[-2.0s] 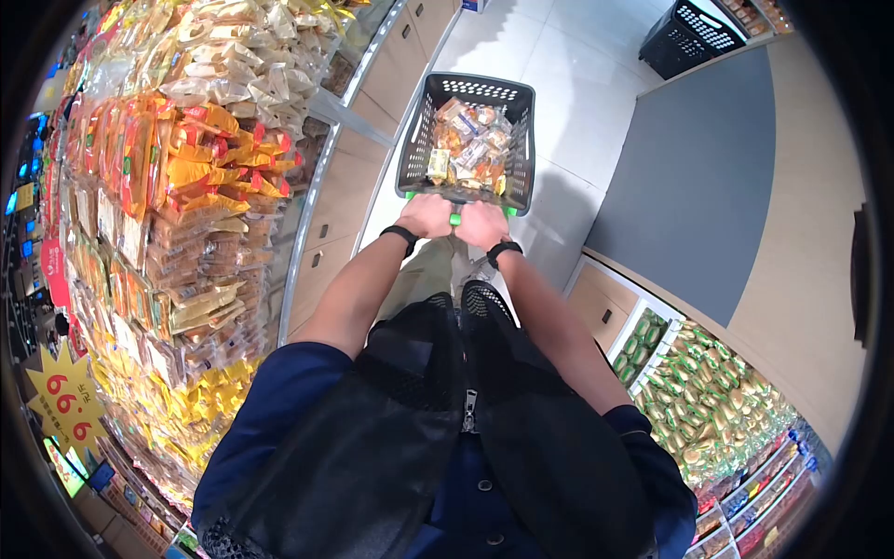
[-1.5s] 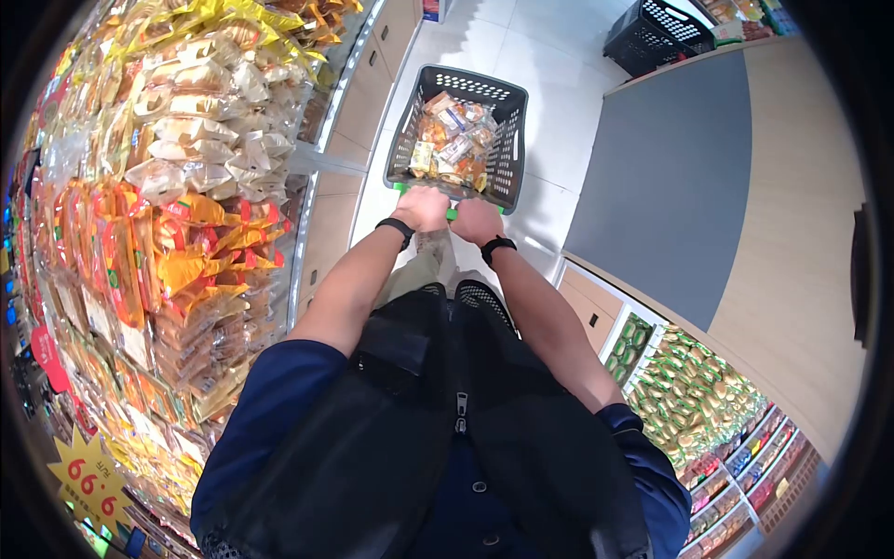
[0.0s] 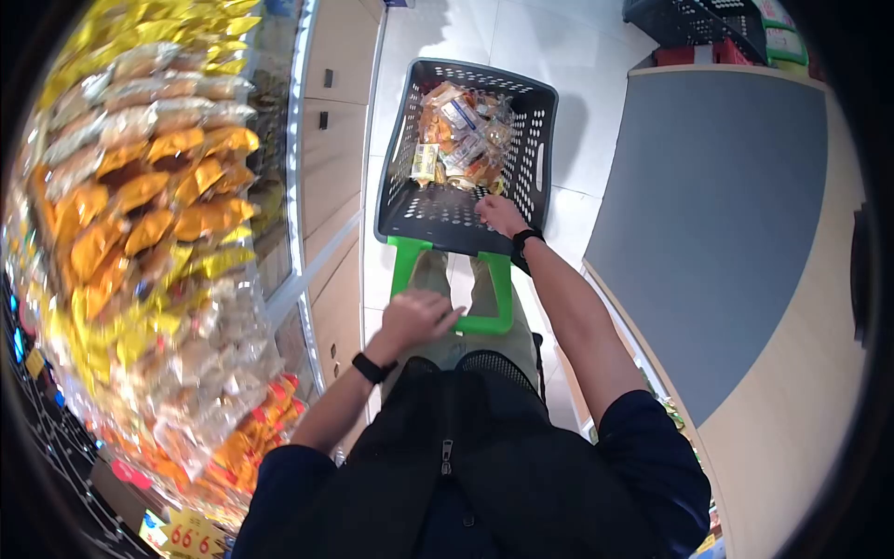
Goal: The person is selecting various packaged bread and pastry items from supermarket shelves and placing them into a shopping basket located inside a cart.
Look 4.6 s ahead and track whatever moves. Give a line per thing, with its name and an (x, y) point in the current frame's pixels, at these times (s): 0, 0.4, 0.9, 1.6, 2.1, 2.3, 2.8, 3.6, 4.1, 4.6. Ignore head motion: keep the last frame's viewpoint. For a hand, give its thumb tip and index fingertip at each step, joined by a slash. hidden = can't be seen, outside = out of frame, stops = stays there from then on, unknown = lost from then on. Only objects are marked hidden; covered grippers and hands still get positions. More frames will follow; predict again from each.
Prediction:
black wheeled shopping basket with green handle: (465, 158) (439, 118) (432, 119) (445, 138) (510, 197) (510, 197) (514, 228) (458, 265) (452, 328) (434, 369)
yellow pastry packet: (425, 164) (425, 164) (426, 168) (445, 172) (405, 185) (418, 171) (415, 206) (399, 262) (378, 298) (386, 330)
left hand: (458, 308)/(436, 312) (441, 285)/(428, 285) (421, 277)/(422, 276) (449, 289)/(429, 299) (339, 323)/(380, 280) (379, 353)/(405, 294) (426, 393)/(407, 373) (340, 492)/(327, 481) (359, 504)/(348, 498) (372, 512)/(366, 509)
right hand: (477, 202)/(479, 209) (437, 165)/(441, 167) (423, 157)/(429, 158) (448, 161)/(436, 169) (470, 310)/(460, 331) (524, 346)/(521, 364) (480, 357)/(464, 346) (443, 369)/(454, 351) (428, 412)/(441, 399) (424, 440)/(435, 428)

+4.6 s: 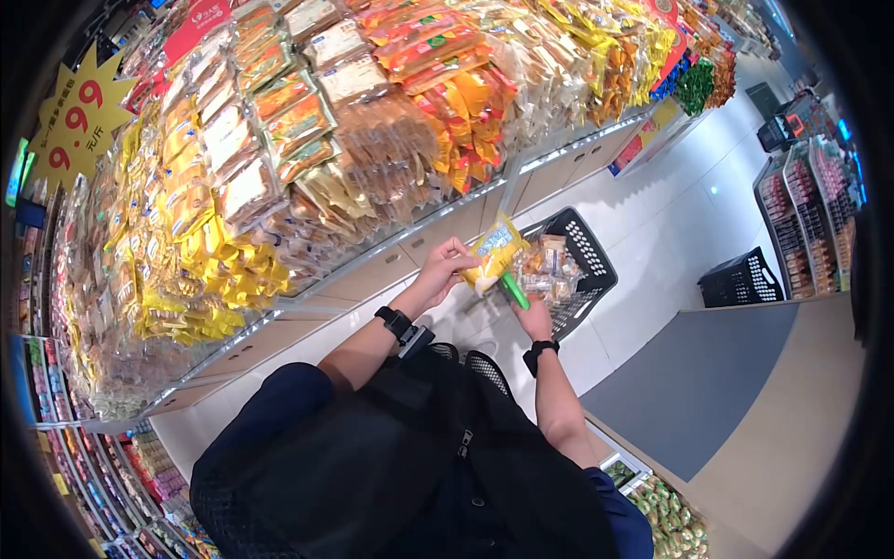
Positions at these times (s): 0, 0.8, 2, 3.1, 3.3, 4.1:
black wheeled shopping basket with green handle: (555, 268) (465, 318) (350, 379) (258, 410) (252, 414) (224, 431)
yellow pastry packet: (493, 253) (305, 326) (180, 395) (133, 426) (128, 439) (80, 423)
left hand: (475, 256)/(463, 252) (310, 340)/(326, 303) (178, 382)/(193, 373) (130, 415)/(141, 412) (125, 427)/(135, 425) (78, 417)/(78, 410)
right hand: (513, 302)/(524, 305) (404, 353)/(418, 353) (293, 408)/(307, 409) (210, 421)/(223, 430) (208, 428)/(219, 437) (192, 447)/(198, 449)

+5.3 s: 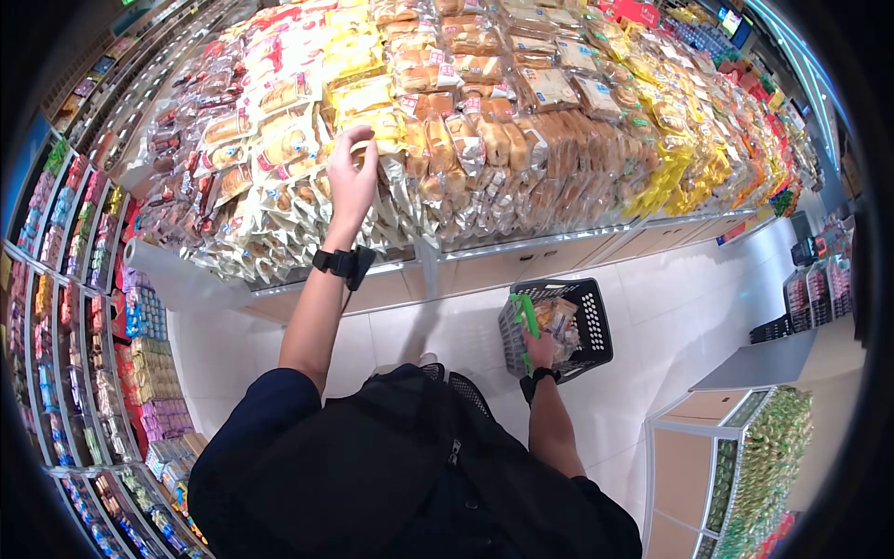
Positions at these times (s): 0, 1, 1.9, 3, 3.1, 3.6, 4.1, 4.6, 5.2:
black wheeled shopping basket with green handle: (557, 328) (550, 318) (580, 315) (626, 283) (629, 280) (660, 278) (688, 281) (704, 268) (718, 258)
yellow pastry packet: (370, 136) (362, 131) (417, 138) hidden hidden hidden hidden hidden hidden
left hand: (373, 138)/(370, 127) (369, 158)/(371, 147) (499, 228)/(499, 221) (590, 289)/(588, 286) (594, 287)/(593, 284) (633, 281)/(629, 277) (665, 280)/(661, 278) (689, 271)/(685, 272) (705, 262)/(702, 260)
right hand: (524, 329)/(528, 338) (520, 324)/(523, 334) (537, 319)/(546, 318) (591, 301)/(591, 309) (596, 300)/(596, 307) (638, 290)/(635, 298) (671, 287)/(669, 292) (690, 281)/(687, 285) (710, 267)/(707, 272)

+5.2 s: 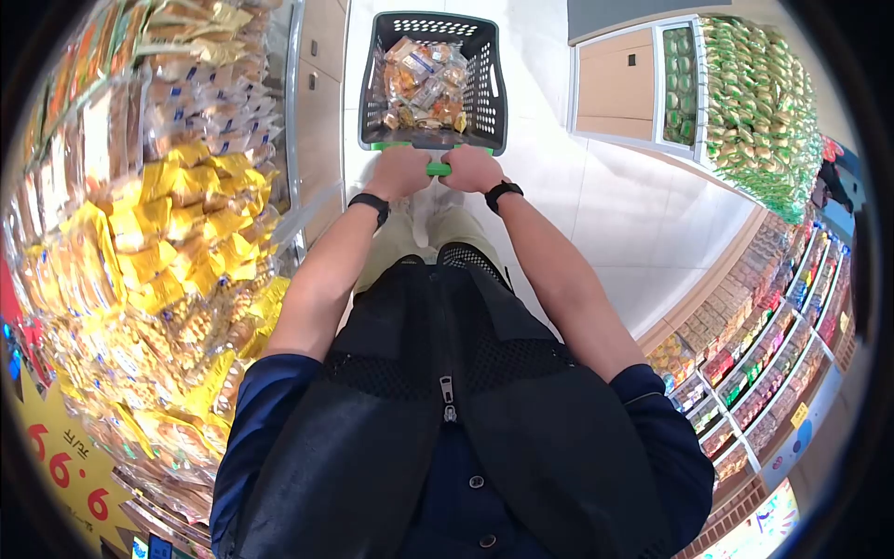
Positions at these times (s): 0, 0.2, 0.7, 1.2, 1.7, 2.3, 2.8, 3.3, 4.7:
black wheeled shopping basket with green handle: (434, 85) (449, 61) (464, 27) outside (436, 8) (430, 30) (434, 13) outside (473, 60)
clear packet of striped bread: hidden hidden hidden hidden (441, 50) (434, 68) (434, 50) outside (340, 193)
left hand: (426, 169)/(418, 167) (427, 142)/(423, 141) (430, 113)/(435, 107) (433, 81)/(418, 92) (431, 69)/(417, 69) (426, 71)/(416, 69) (425, 63)/(420, 61) (444, 36)/(433, 45) (313, 226)/(301, 204)
right hand: (444, 173)/(450, 169) (451, 147)/(455, 143) (457, 115)/(459, 113) (463, 73)/(455, 66) (448, 49)/(452, 50) (442, 58)/(458, 56) (447, 42)/(448, 43) outside (438, 115)/(449, 96)

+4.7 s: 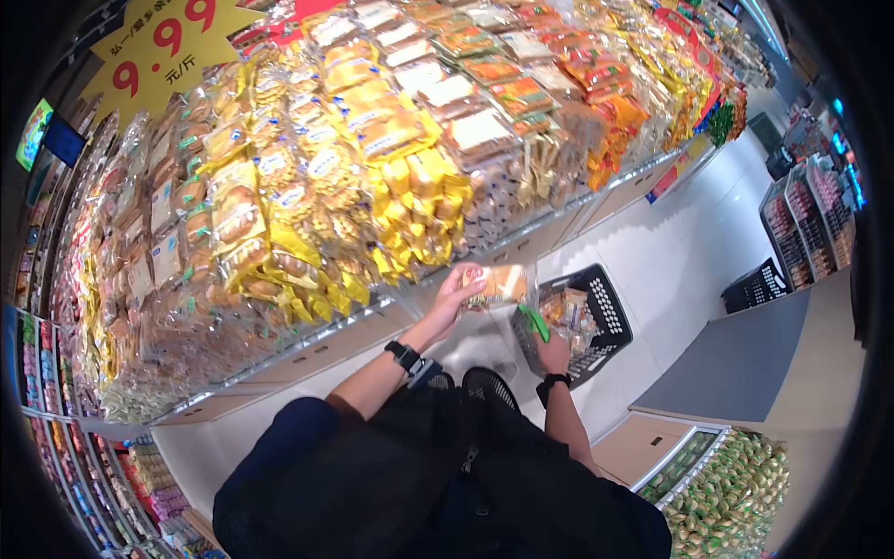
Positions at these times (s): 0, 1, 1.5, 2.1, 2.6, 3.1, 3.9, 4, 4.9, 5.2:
black wheeled shopping basket with green handle: (577, 324) (492, 368) (419, 389) (376, 404) (337, 404) (322, 407) (332, 415) (342, 414) (274, 429) (263, 436)
clear packet of striped bread: (496, 285) (340, 345) (274, 378) (140, 344) (127, 304) (128, 307) (127, 310) (129, 306) (134, 298) (134, 298)
left hand: (478, 276)/(479, 266) (287, 346)/(311, 343) (218, 369)/(231, 365) (103, 372)/(100, 359) (94, 319)/(88, 312) (103, 339)/(96, 325) (112, 345)/(115, 340) (114, 338)/(115, 331) (125, 411)/(127, 403) (186, 436)/(191, 424)
right hand: (534, 330)/(546, 330) (454, 371)/(468, 366) (397, 384)/(412, 380) (360, 402)/(373, 398) (329, 407)/(343, 407) (315, 412)/(328, 412) (313, 415)/(325, 415) (318, 415)/(331, 415) (267, 443)/(277, 444) (251, 447)/(262, 447)

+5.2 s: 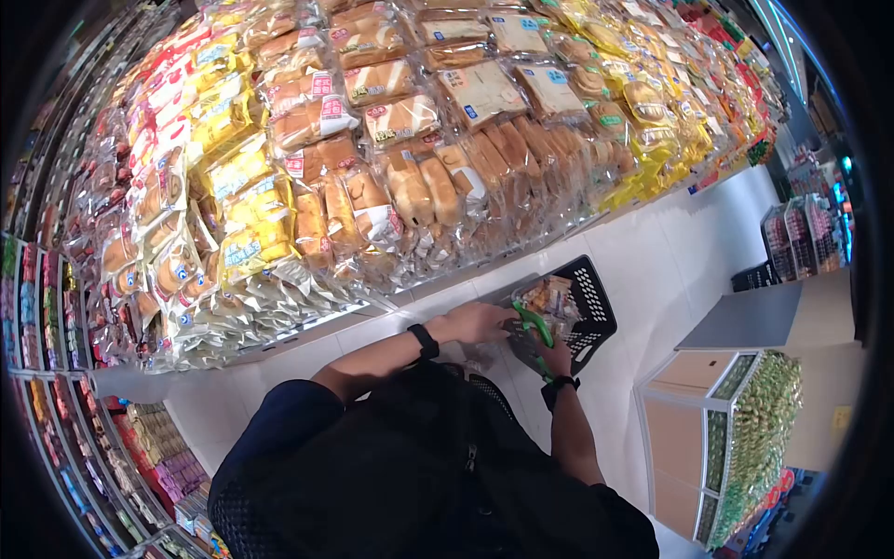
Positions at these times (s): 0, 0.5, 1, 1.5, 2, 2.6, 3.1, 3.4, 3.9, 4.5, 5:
black wheeled shopping basket with green handle: (562, 314) (565, 313) (606, 306) (631, 293) (656, 272) (684, 276) (707, 283) (713, 277) (717, 265) (707, 273) (681, 274)
left hand: (498, 331)/(510, 308) (518, 335)/(532, 316) (563, 318)/(569, 318) (595, 297)/(596, 299) (631, 276)/(635, 278) (664, 280)/(663, 282) (691, 282)/(690, 287) (700, 278)/(698, 282) (707, 271)/(706, 276) (707, 278)/(707, 276) (700, 275)/(700, 273)
right hand: (536, 336)/(541, 335) (534, 348)/(535, 351) (568, 333)/(565, 333) (593, 310)/(589, 308) (626, 286)/(625, 290) (664, 288)/(662, 292) (693, 292)/(689, 291) (701, 286)/(697, 287) (705, 279)/(702, 283) (684, 285)/(682, 290) (662, 290)/(664, 291)

